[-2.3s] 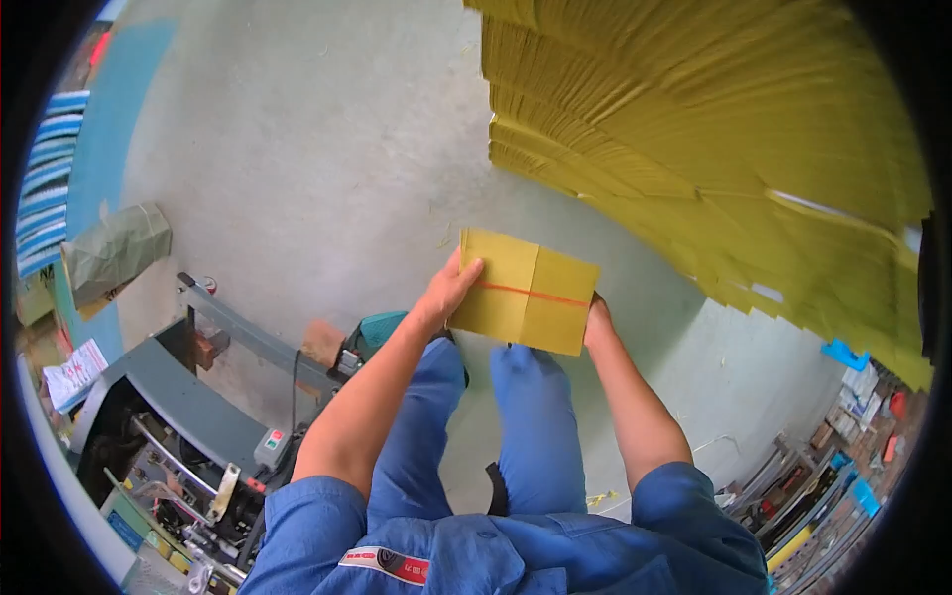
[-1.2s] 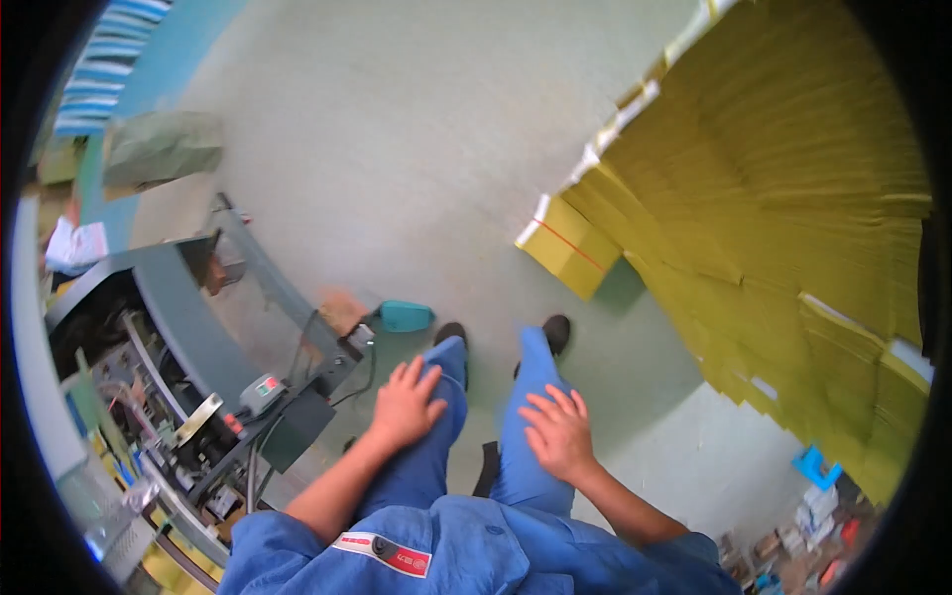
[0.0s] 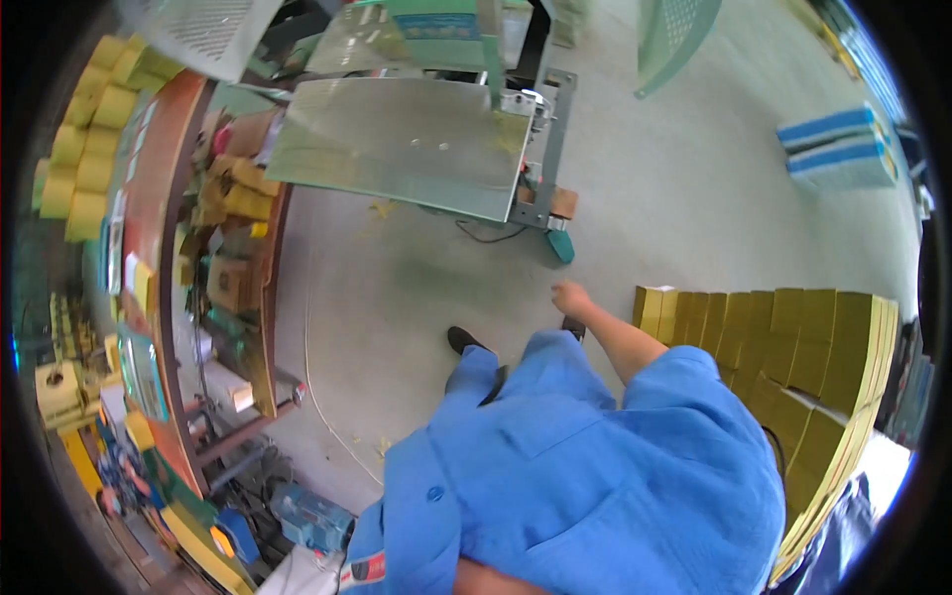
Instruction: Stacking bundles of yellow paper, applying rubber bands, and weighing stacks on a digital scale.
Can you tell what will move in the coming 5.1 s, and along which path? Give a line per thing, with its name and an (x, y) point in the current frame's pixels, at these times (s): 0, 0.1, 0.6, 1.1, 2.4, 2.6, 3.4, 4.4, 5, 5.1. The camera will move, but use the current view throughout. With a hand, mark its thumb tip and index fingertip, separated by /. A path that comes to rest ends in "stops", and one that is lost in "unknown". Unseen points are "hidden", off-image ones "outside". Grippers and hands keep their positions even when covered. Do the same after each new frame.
left hand: (442, 503)/(446, 513) (429, 496)/(430, 507) (427, 370)/(429, 380) (429, 358)/(432, 366) (246, 510)/(246, 512) (223, 516)/(218, 522) (229, 516)/(222, 520) stops
right hand: (557, 300)/(558, 291) (564, 268)/(566, 253) (554, 172)/(551, 162) (586, 238)/(582, 238) (268, 439)/(273, 441) (236, 481)/(235, 482) (224, 508)/(221, 510) (224, 516)/(217, 521) stops

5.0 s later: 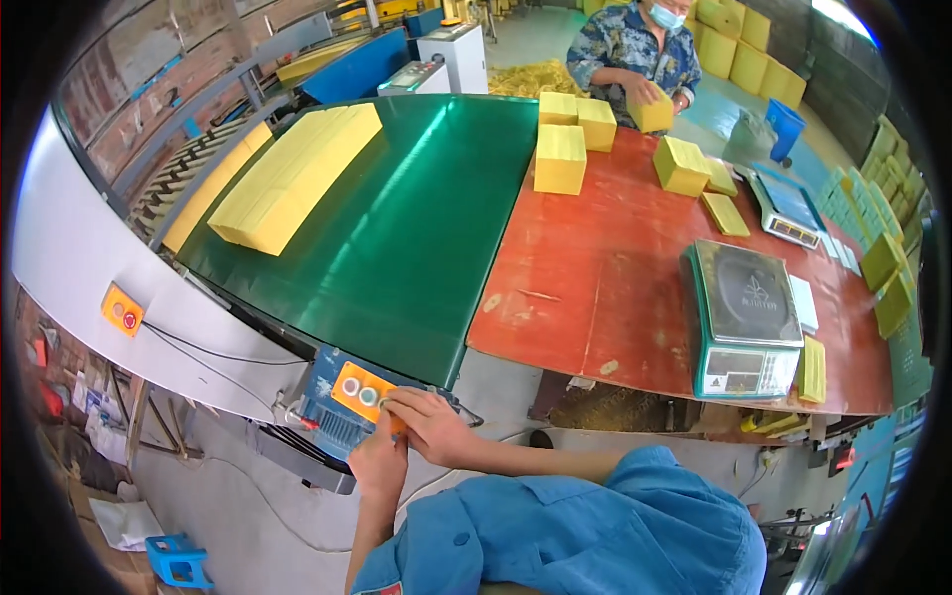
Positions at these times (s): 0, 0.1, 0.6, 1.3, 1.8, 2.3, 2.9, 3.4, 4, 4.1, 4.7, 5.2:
yellow paper stack: (559, 159) (559, 159) (559, 159) (559, 159) (559, 159) (559, 159) (559, 159) (559, 159) (559, 159) (559, 159) (559, 159) (572, 194)
left hand: (403, 437)/(383, 412) (404, 438)/(383, 413) (405, 437)/(384, 412) (404, 436)/(384, 413) (400, 435)/(380, 413) (397, 436)/(378, 412) (401, 435)/(383, 412) (410, 434)/(392, 409) (396, 440)/(377, 414) (393, 444)/(372, 415) (588, 191)/(587, 170) (576, 177)/(572, 162)
right hand: (409, 431)/(390, 404) (408, 434)/(389, 406) (412, 431)/(391, 405) (411, 432)/(391, 404) (407, 433)/(388, 405) (404, 435)/(387, 405) (409, 432)/(390, 405) (418, 428)/(398, 403) (408, 432)/(391, 404) (427, 425)/(409, 398) (601, 387)/(597, 372) (609, 382)/(603, 364)

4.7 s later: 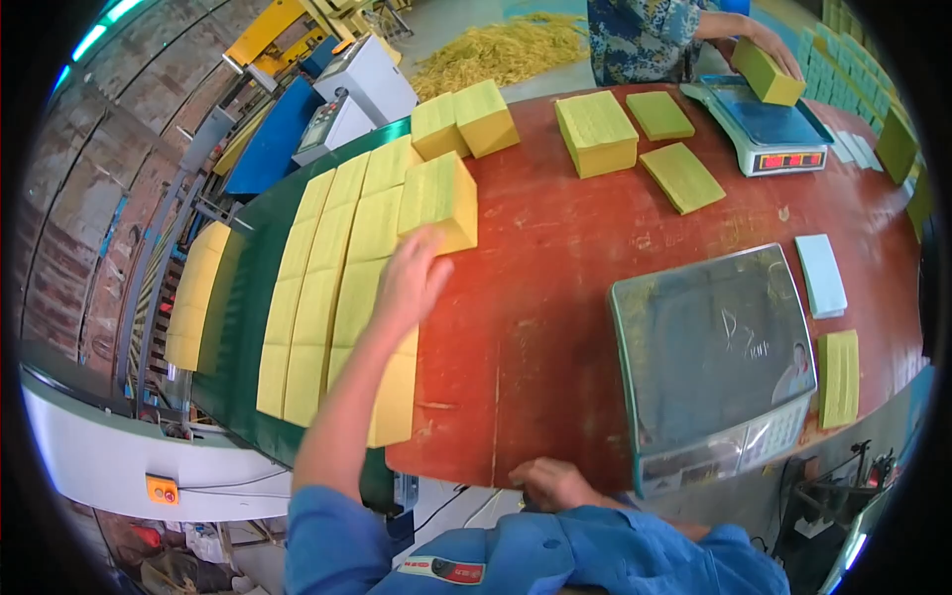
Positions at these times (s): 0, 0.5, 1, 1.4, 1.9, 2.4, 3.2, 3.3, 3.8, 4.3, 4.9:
yellow paper stack: (440, 202) (458, 243) (509, 474) (521, 458) (730, 406) (744, 360) stops
yellow paper stack: (597, 134) (597, 134) (597, 134) (597, 134) (597, 134) (597, 134) (597, 134) (601, 131) (601, 149) (541, 345) (536, 479)
left hand: (443, 266)/(435, 234) (456, 218)/(448, 197) (517, 459)/(512, 416) (471, 455)/(471, 419) (692, 403)/(698, 363) (673, 423)/(711, 415) (559, 123)/(557, 133) (576, 103)/(570, 109) (611, 115)/(593, 108) (569, 318)/(557, 279) (543, 481)/(519, 430)
right hand: (527, 486)/(516, 476) (525, 492)/(513, 474) (535, 511)/(523, 494) (543, 521)/(532, 493) (771, 474)/(790, 444) (751, 393)/(748, 344) (542, 481)/(531, 461) (544, 477)/(535, 457) (543, 475)/(537, 455) (539, 490)/(530, 478) (592, 494)/(571, 479)

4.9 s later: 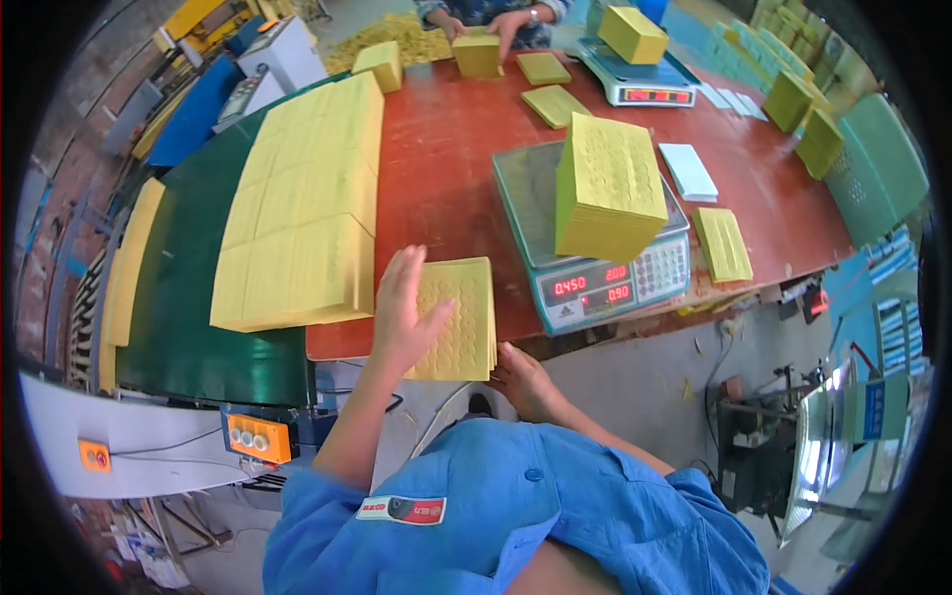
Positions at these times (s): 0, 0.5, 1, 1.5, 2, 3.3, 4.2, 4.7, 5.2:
yellow paper stack: (449, 318) (452, 297) (452, 249) (452, 211) (463, 159) (458, 170) (456, 280) (458, 297) (467, 325)
left hand: (455, 307)/(429, 257) (465, 358)/(467, 309) (464, 306)/(463, 254) (442, 257)/(468, 224) (447, 196)/(475, 165) (464, 134)/(456, 133) (446, 243)/(441, 211) (428, 331)/(424, 318) (432, 353)/(439, 334)
right hand: (506, 346)/(484, 345) (506, 342)/(489, 340) (484, 362)/(475, 355) (475, 371)/(466, 367) (493, 368)/(484, 364) (496, 384)/(489, 380) (521, 370)/(509, 366) (513, 340)/(501, 338) (519, 343)/(503, 343)

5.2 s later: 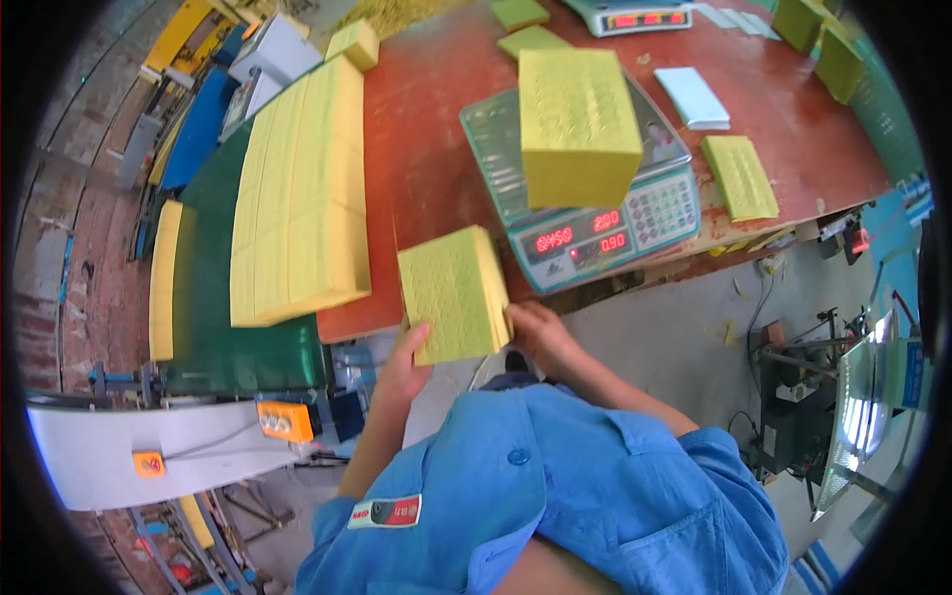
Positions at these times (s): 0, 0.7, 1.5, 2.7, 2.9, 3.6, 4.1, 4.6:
yellow paper stack: (579, 128) (579, 128) (579, 128) (556, 173) (589, 173) (572, 176) stops
yellow paper stack: (454, 295) (581, 36) (585, 72) (551, 69) (582, 73) (575, 68) stops
left hand: (423, 327)/(434, 305) (515, 15)/(519, 31) (529, 50)/(532, 68) (491, 83)/(510, 75) (510, 77)/(543, 77) (426, 239)/(441, 246) (459, 257)/(475, 265) (372, 134)/(375, 127)
right hand: (513, 307)/(502, 307) (642, 44)/(624, 80) (639, 82)/(622, 111) (614, 82)/(596, 69) (632, 107)/(616, 101) (727, 215)/(709, 194) (721, 241)/(707, 233) (727, 239)/(716, 236)

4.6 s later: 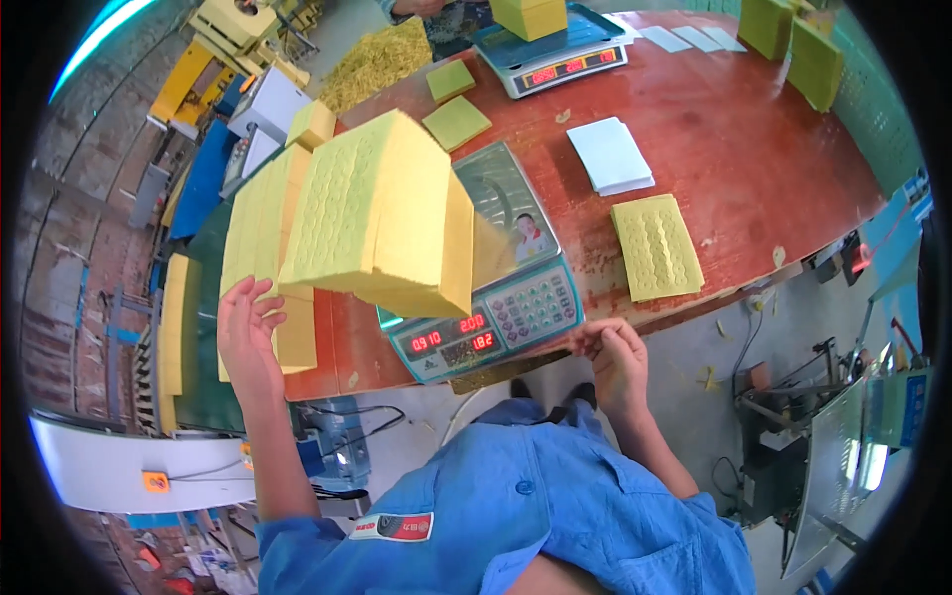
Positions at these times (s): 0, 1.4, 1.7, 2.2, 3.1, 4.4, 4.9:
yellow paper stack: (436, 268) (436, 268) (436, 268) (436, 268) (436, 268) (804, 192) (791, 191)
yellow paper stack: (372, 211) (383, 208) (389, 219) (389, 219) (389, 219) (730, 171) (736, 179)
left hand: (245, 299)/(255, 283) (318, 162)/(349, 165) (227, 212)/(250, 204) (235, 215)/(261, 200) (249, 208)/(285, 179) (701, 158)/(692, 141) (696, 141)/(702, 158)
right hand: (609, 335)/(593, 334) (504, 325)/(491, 317) (573, 364)/(562, 358) (552, 372)/(541, 369) (509, 337)/(496, 329) (823, 191)/(813, 205) (822, 179)/(806, 193)

